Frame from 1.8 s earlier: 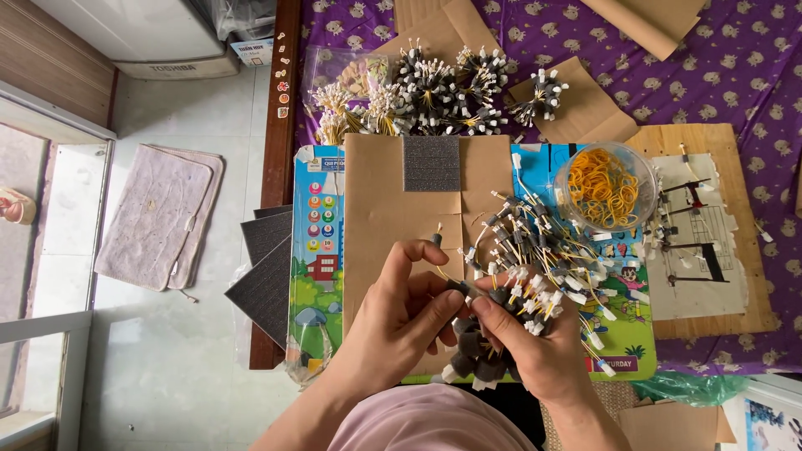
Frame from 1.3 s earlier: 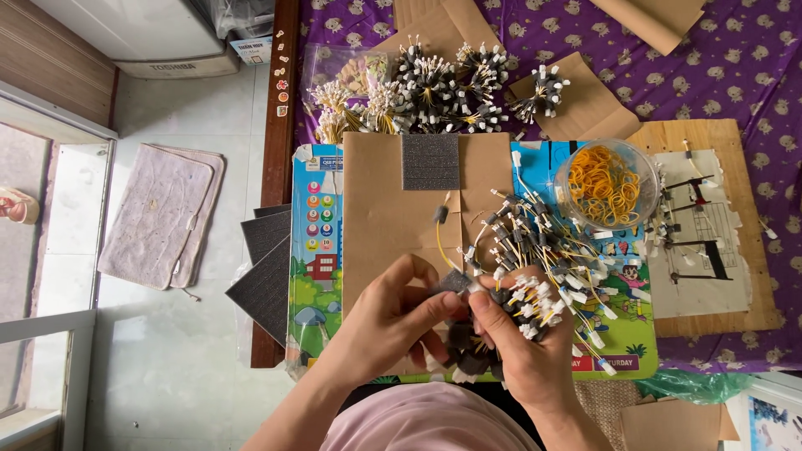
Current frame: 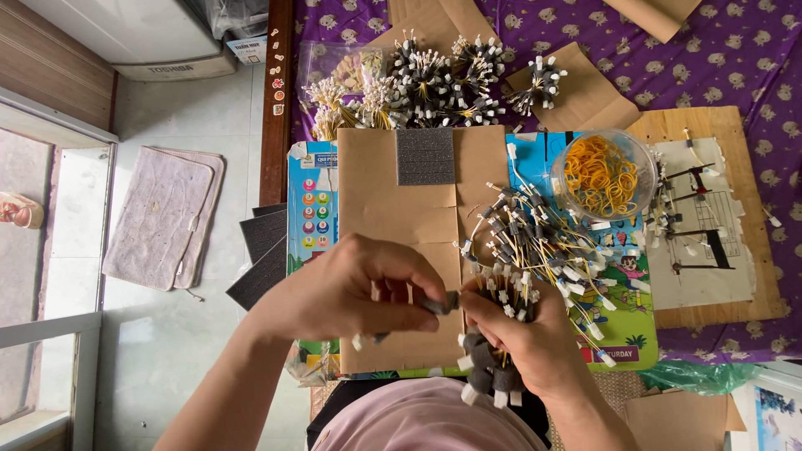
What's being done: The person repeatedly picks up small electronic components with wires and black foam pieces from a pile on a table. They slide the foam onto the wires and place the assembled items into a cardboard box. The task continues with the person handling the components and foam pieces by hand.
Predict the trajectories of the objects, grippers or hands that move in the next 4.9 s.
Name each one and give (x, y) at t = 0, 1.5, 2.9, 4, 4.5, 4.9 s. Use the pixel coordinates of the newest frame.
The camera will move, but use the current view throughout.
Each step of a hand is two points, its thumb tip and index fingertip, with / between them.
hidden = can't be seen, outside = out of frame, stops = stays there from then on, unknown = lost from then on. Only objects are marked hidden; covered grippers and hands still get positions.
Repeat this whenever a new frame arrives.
bundle of foam-wrapped wires: (496, 341) (478, 358) (465, 255) (468, 249) (465, 247) (543, 284)
yellow wire with white connectors: (407, 319) (399, 297) hidden hidden hidden hidden
dark foam strip: hidden hidden (430, 174) (432, 174) (486, 84) (396, 208)
left hand: (436, 326)/(445, 308) (451, 316)/(453, 278) (428, 186)/(398, 173) (430, 200)/(404, 173) (462, 91)/(468, 77) (402, 194)/(385, 131)
right hand: (464, 304)/(466, 300) (470, 285)/(469, 302) (407, 248)/(405, 238) (410, 242)/(403, 236) (411, 244)/(408, 239) (517, 241)/(523, 242)

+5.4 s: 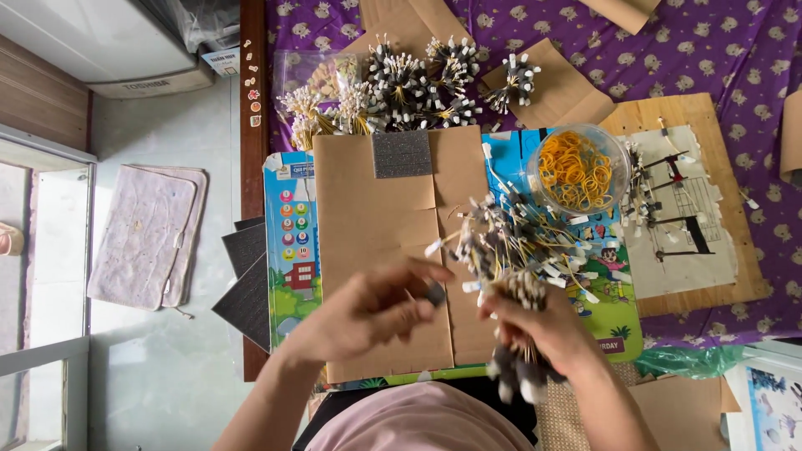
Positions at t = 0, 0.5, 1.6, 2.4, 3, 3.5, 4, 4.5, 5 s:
bundle of foam-wrapped wires: (520, 341) (523, 353) (499, 349) (493, 353) (495, 357) (504, 373) (510, 355) (504, 357) (503, 360)
yellow wire with white connectors: hidden (457, 321) (429, 255) (414, 270) (422, 253) (409, 349) (459, 308) (433, 260) (404, 303)
dark foam strip: (431, 294) (414, 350) (434, 324) (450, 294) (460, 295) (445, 306) (459, 311) (481, 291) (462, 307)
left hand: (427, 314)/(450, 281) (443, 339)/(459, 291) (445, 316)/(468, 292) (451, 304)/(444, 260) (444, 313)/(448, 322) (415, 277)/(425, 269) (450, 306)/(458, 299) (451, 326)/(474, 302) (456, 331)/(452, 264)
right hand: (492, 305)/(489, 307) (492, 323)/(489, 314) (488, 306)/(487, 291) (472, 315)/(485, 304) (490, 311)/(495, 296) (487, 336)/(480, 322) (477, 315)/(484, 310) (506, 312)/(512, 293) (483, 323)/(490, 312)

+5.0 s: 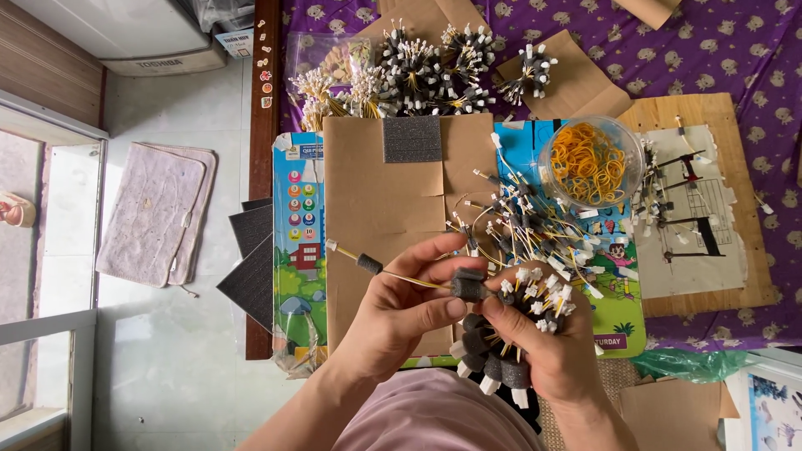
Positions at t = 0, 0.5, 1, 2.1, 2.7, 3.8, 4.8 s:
bundle of foam-wrapped wires: (508, 341) (504, 337) (528, 312) (428, 256) (425, 252) (454, 239) (465, 286)
yellow wire with white connectors: hidden hidden (433, 239) (395, 267) (409, 266) hidden (402, 197)
dark foam strip: (469, 286) (445, 271) hidden hidden hidden hidden hidden
dark foam strip: hidden hidden (415, 154) (420, 151) (433, 99) (396, 219) (424, 235)
left hand: (462, 309)/(461, 243) (444, 289)/(450, 290) (431, 251)/(431, 269) (418, 163)/(385, 152) (447, 90)/(448, 98) (405, 197)/(403, 138) (421, 249)/(394, 245)
right hand: (489, 303)/(496, 293) (493, 283)/(480, 271) (526, 271)/(532, 265) (394, 243)/(397, 208) (407, 238)/(404, 184) (427, 192)/(430, 206) (446, 251)/(462, 246)

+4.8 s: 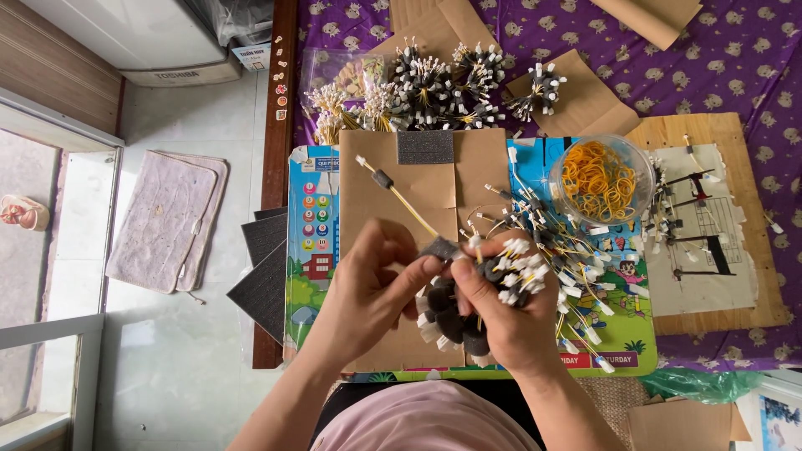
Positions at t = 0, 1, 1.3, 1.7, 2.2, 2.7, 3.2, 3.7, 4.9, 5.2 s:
bundle of foam-wrapped wires: (476, 301) (500, 310) (494, 318) (495, 323) (489, 320) (542, 312) (490, 307) (484, 314) (442, 256) (446, 255)
yellow wire with white connectors: (416, 213) (458, 269) (423, 237) (408, 259) (382, 282) hidden hidden hidden hidden hidden
yellow wire with white connectors: hidden hidden hidden hidden hidden (438, 263) (434, 260) (420, 241) (380, 225) (396, 233)
dark foam strip: (439, 251) (460, 267) (465, 254) (457, 266) (437, 278) hidden hidden hidden hidden hidden
dark foam strip: hidden hidden hidden hidden hidden (429, 158) (429, 158) (429, 158) (432, 159) (482, 80)
left hand: (434, 264)/(407, 259) (452, 283)/(455, 266) (455, 290)/(458, 283) (450, 302)/(453, 232) (444, 287)/(438, 281) (434, 260)/(431, 262) (439, 264)/(430, 268) (421, 237)/(411, 215) (440, 163)/(423, 162) (468, 56)/(477, 65)
right hand: (459, 267)/(474, 262) (466, 272)/(470, 280) (493, 260)/(502, 251) (482, 285)/(494, 259) (473, 268)/(456, 265) (532, 271)/(534, 267) (448, 289)/(464, 299) (442, 269)/(454, 282) (422, 239)/(419, 221) (431, 240)/(425, 180)

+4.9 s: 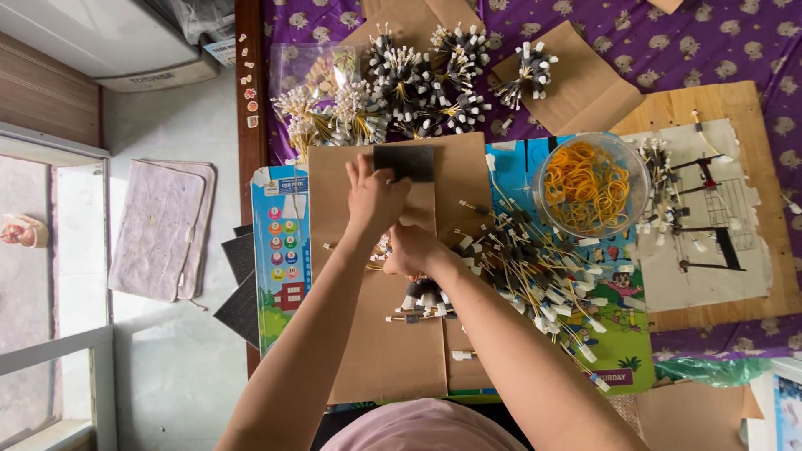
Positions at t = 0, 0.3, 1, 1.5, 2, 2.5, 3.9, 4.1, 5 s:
bundle of foam-wrapped wires: (420, 283) (421, 286) (423, 365) (407, 409) (425, 433) (443, 418) (430, 417) (431, 420) (515, 352)
yellow wire with white connectors: (351, 254) (365, 266) (348, 280) (336, 317) (318, 373) (387, 378) (325, 357) (335, 364) hidden
dark foam strip: (405, 177) (434, 109) (369, 317) (356, 349) (373, 349) (374, 387) (392, 363) (397, 359) hidden
left hand: (411, 184)/(396, 179) (406, 92)/(426, 93) (356, 332)/(351, 254) (361, 365)/(339, 326) (357, 349)/(360, 320) (353, 381)/(367, 360) (367, 365)/(378, 316) (388, 402)/(379, 328) (404, 316)/(404, 301)
right hand: (396, 268)/(395, 244) (402, 273)/(396, 203) (403, 309)/(395, 306) (381, 366)/(376, 345) (404, 380)/(395, 365) (406, 371)/(405, 379) (415, 359)/(411, 354) (420, 345)/(410, 348) (477, 312)/(484, 310)

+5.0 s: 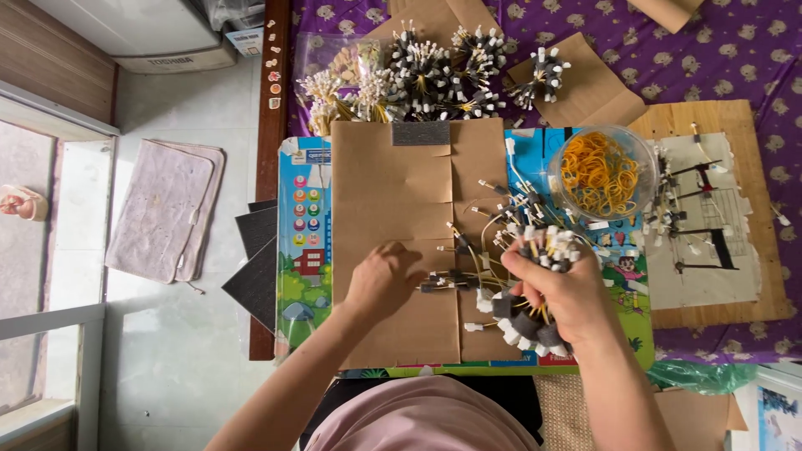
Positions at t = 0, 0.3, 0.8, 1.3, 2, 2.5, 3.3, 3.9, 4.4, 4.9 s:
bundle of foam-wrapped wires: (536, 294) (543, 295) (515, 310) (488, 293) (455, 241) (405, 233) (436, 228) (443, 276) (435, 279) (453, 285)
yellow wire with white connectors: hidden (460, 253) (451, 275) (442, 258) (429, 162) (346, 189) (379, 157) (371, 192) (354, 201) (371, 205)
dark foam strip: (421, 140) (421, 140) (421, 140) (421, 140) (421, 140) (422, 140) (377, 169) (403, 219) (392, 225) (411, 229)
left hand: (422, 277)/(421, 264) (473, 262)/(479, 253) (455, 256)/(452, 257) (441, 240)/(440, 255) (371, 155)/(376, 159) (415, 139)/(399, 132) (378, 173)/(384, 113) (401, 225)/(401, 170) (391, 233)/(365, 225) (391, 250)/(394, 234)
right hand: (503, 256)/(507, 259) (510, 263)/(515, 260) (477, 283)/(490, 292) (456, 257)/(474, 265) (432, 206)/(435, 204) (379, 208)/(387, 199) (417, 185)/(408, 185) (430, 217)/(416, 215) (414, 230)/(401, 227) (450, 228)/(441, 218)

